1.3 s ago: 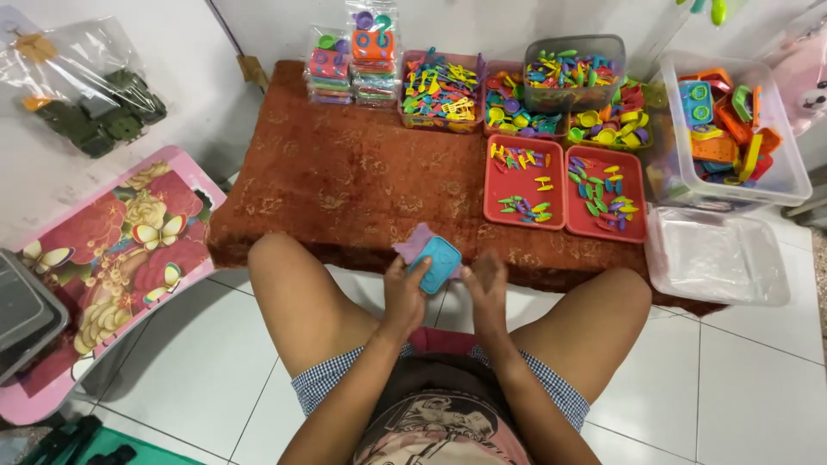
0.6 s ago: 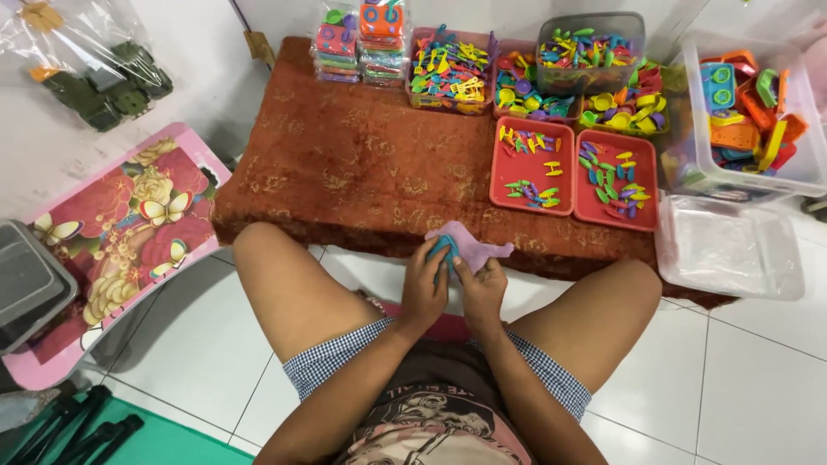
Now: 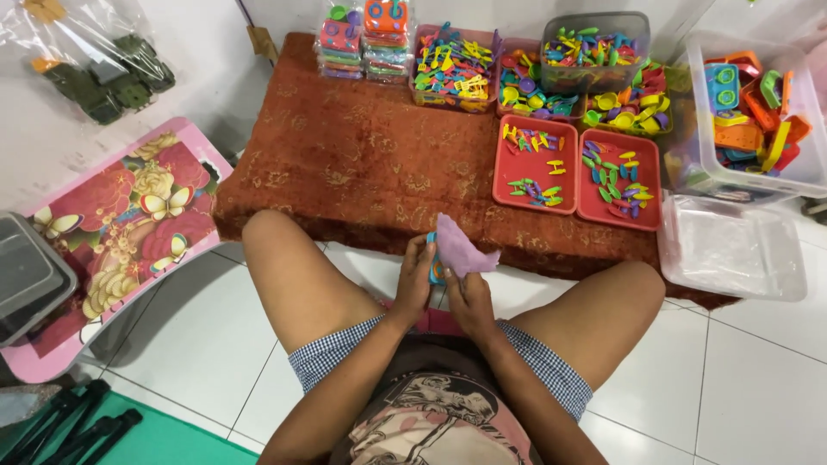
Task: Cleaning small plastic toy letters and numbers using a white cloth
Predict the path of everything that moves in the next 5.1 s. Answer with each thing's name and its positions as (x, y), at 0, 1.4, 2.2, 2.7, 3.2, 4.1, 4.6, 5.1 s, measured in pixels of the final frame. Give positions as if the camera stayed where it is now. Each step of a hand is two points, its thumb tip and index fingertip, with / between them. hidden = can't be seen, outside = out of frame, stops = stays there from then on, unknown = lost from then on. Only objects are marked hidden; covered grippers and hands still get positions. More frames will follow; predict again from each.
blue plastic toy stove: (434, 261) (432, 276) (424, 273) (422, 283) (413, 281) (424, 279) (414, 275) (423, 287)
purple and white cloth: (461, 251) (451, 253) (454, 253) (445, 260) (439, 269) (450, 262) (445, 262) (440, 262)
left hand: (433, 244)/(438, 239) (429, 247)/(447, 240) (397, 230)/(437, 239) (404, 232)/(433, 246) (390, 240)/(422, 253) (402, 241)/(434, 248) (383, 236)/(421, 242) (404, 233)/(428, 247)
right hand: (453, 275)/(455, 284) (443, 285)/(440, 293) (435, 282)/(450, 300) (440, 286)/(436, 296) (426, 288)/(441, 316) (435, 294)/(449, 313) (437, 289)/(436, 308) (442, 292)/(432, 296)

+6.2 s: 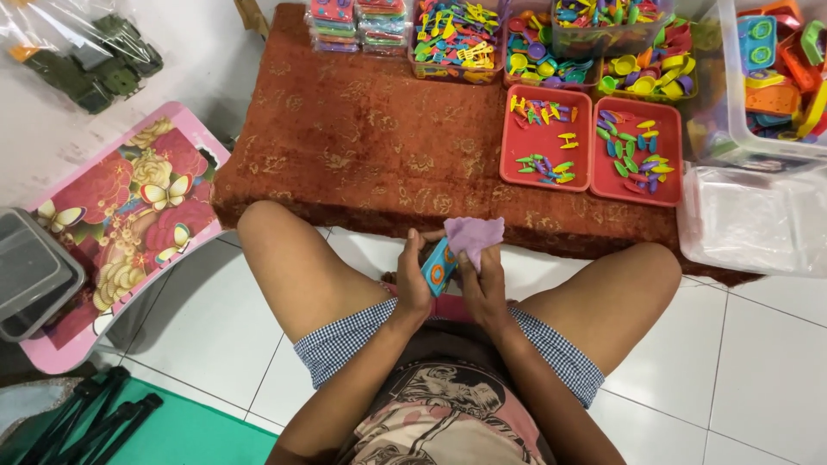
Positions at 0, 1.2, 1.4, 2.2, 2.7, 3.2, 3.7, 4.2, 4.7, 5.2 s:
blue plastic toy stove: (439, 266) (435, 284) (436, 284) (417, 266) (420, 267) (422, 264) (425, 267) (424, 257) (416, 256) hidden
purple and white cloth: (473, 238) (448, 255) (447, 255) (442, 254) (442, 253) (450, 248) (453, 250) (462, 248) (448, 254) (431, 259)
left hand: (412, 231)/(451, 231) (413, 221)/(439, 233) (413, 225)/(435, 234) (392, 225)/(420, 231) (392, 221)/(427, 223) (383, 226)/(422, 227) (392, 226)/(430, 227) (387, 229)/(428, 221) (378, 234)/(416, 225) (395, 229)/(426, 232)
right hand: (463, 256)/(452, 247) (443, 269)/(426, 259) (448, 271)/(429, 252) (435, 285)/(425, 267) (435, 282)/(427, 266) (445, 275)/(437, 261) (454, 275)/(444, 262) (461, 275)/(451, 259) (438, 283)/(435, 283) (419, 283)/(415, 275)

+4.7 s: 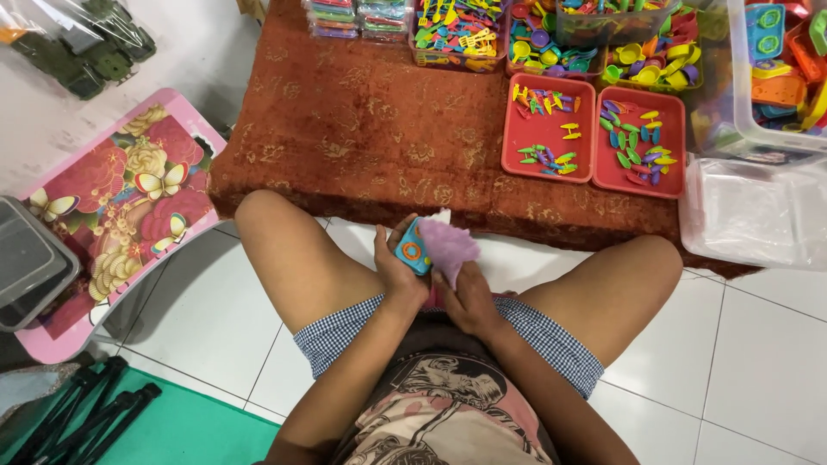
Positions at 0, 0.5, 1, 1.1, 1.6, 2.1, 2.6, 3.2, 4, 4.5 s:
blue plastic toy stove: (415, 248) hidden hidden hidden (423, 254) (416, 256) (435, 252) (445, 252) (437, 244) (430, 250)
purple and white cloth: (447, 245) (430, 251) (442, 251) (447, 250) (450, 241) (438, 249) (460, 230) (473, 240) (471, 230) (453, 235)
left hand: (376, 226)/(415, 216) (393, 220)/(424, 223) (400, 212)/(431, 213) (408, 214)/(440, 207) (408, 221)/(437, 225) (412, 216)/(421, 219) (433, 224)/(449, 229) (453, 235)/(453, 219) (438, 231)/(453, 228) (429, 232)/(443, 248)
right hand: (437, 275)/(434, 275) (417, 275)/(413, 267) (430, 282)/(429, 273) (436, 277)/(431, 264) (440, 268)/(433, 257) (429, 273)/(432, 275) (443, 257)/(454, 266) (457, 256)/(459, 266) (454, 248)/(465, 263) (434, 254)/(442, 266)

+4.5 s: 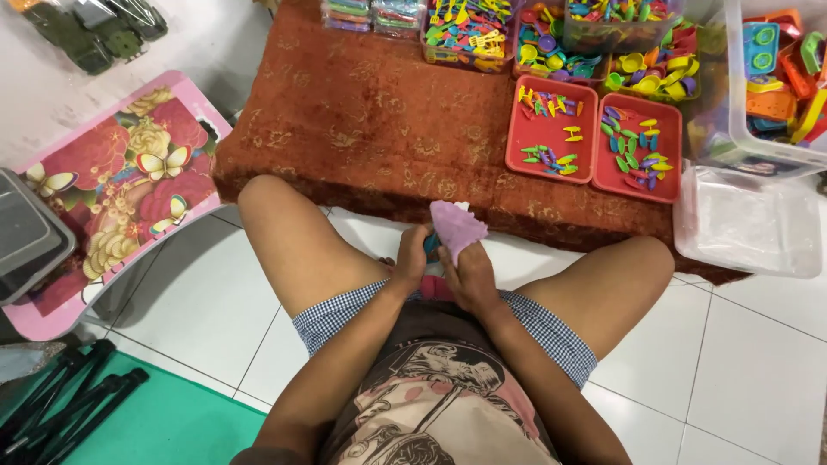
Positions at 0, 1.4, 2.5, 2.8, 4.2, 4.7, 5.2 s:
left hand: (431, 224)/(444, 242) (423, 224)/(441, 234) (428, 213)/(443, 212) (430, 215)/(449, 212) (417, 214)/(434, 201) (409, 212)/(429, 201) (432, 230)/(445, 226)
right hand: (437, 246)/(443, 258) (450, 248)/(450, 247) (426, 258)/(440, 276) (436, 253)/(438, 265) (436, 254)/(434, 247) (434, 251)/(440, 265) (441, 242)/(444, 246)

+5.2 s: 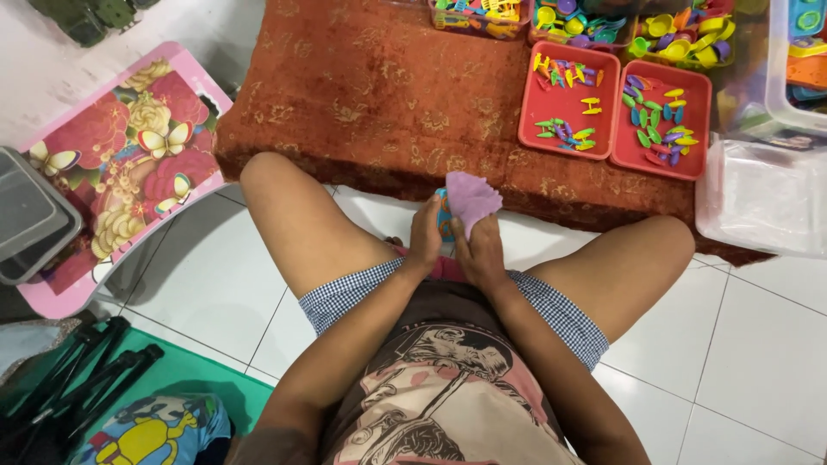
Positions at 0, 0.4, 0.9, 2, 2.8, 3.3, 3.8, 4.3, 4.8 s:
purple and white cloth: (472, 200) (466, 206) (483, 196) (497, 212) (480, 199) (469, 199) (459, 197) (461, 197) (466, 194)
left hand: (441, 206)/(455, 202) (427, 191)/(448, 186) (430, 193)/(445, 202) (471, 220)/(468, 219) (461, 215)/(455, 206) (460, 218)/(455, 211) stops
right hand: (451, 219)/(453, 223) (449, 226)/(453, 244) (487, 197)/(475, 224) (516, 200)/(505, 205) (461, 223)/(457, 235) (461, 225)/(464, 218) (460, 224)/(452, 235) (463, 224)/(457, 245) (470, 219)/(466, 226)

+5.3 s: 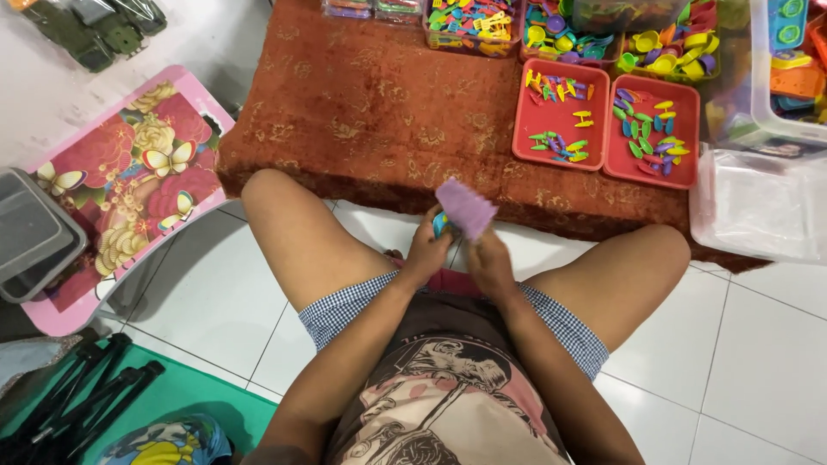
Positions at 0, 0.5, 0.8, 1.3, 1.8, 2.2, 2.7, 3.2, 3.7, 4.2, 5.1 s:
purple and white cloth: (465, 208) (492, 228) (466, 235) (503, 222) (451, 219) (458, 217) (453, 216) (456, 219) (453, 222) (460, 220) (450, 220)
left hand: (452, 237)/(447, 209) (448, 236)/(449, 200) (447, 235)/(452, 202) (451, 232)/(452, 199) (452, 238)/(456, 244) (456, 244)/(464, 237) (453, 239)/(462, 215) (462, 239)/(462, 240) (451, 228)/(465, 238) (460, 228)/(463, 245) (459, 232)/(468, 231)
right hand: (469, 239)/(462, 228) (517, 217)/(512, 201) (468, 244)/(464, 224) (506, 205)/(512, 210) (463, 236)/(452, 210) (464, 234)/(458, 205) (464, 235)/(456, 205) (465, 237)/(456, 208) (466, 240)/(450, 212) (474, 240)/(459, 207) (463, 238)/(450, 209)

